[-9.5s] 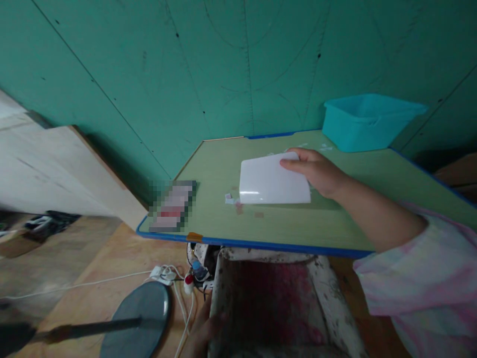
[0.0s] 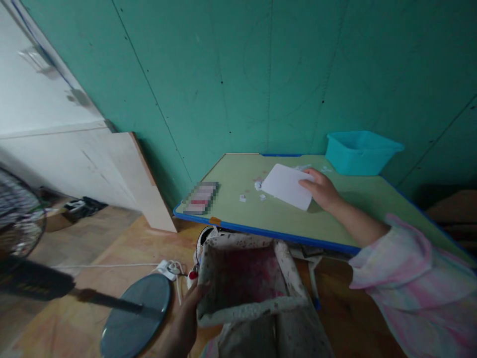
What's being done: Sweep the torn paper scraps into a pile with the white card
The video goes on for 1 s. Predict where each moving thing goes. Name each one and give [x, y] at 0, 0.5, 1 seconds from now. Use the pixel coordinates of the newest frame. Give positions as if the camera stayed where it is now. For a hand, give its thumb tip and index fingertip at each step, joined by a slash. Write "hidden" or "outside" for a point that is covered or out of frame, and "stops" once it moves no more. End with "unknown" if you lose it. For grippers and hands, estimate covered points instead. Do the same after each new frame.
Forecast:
white card: [288, 186] [291, 193] [294, 201]
stained rectangular bin: [248, 277] [250, 275] [267, 290]
left hand: [208, 282]/[211, 274] [229, 281]/[233, 267] [219, 283]/[229, 262]

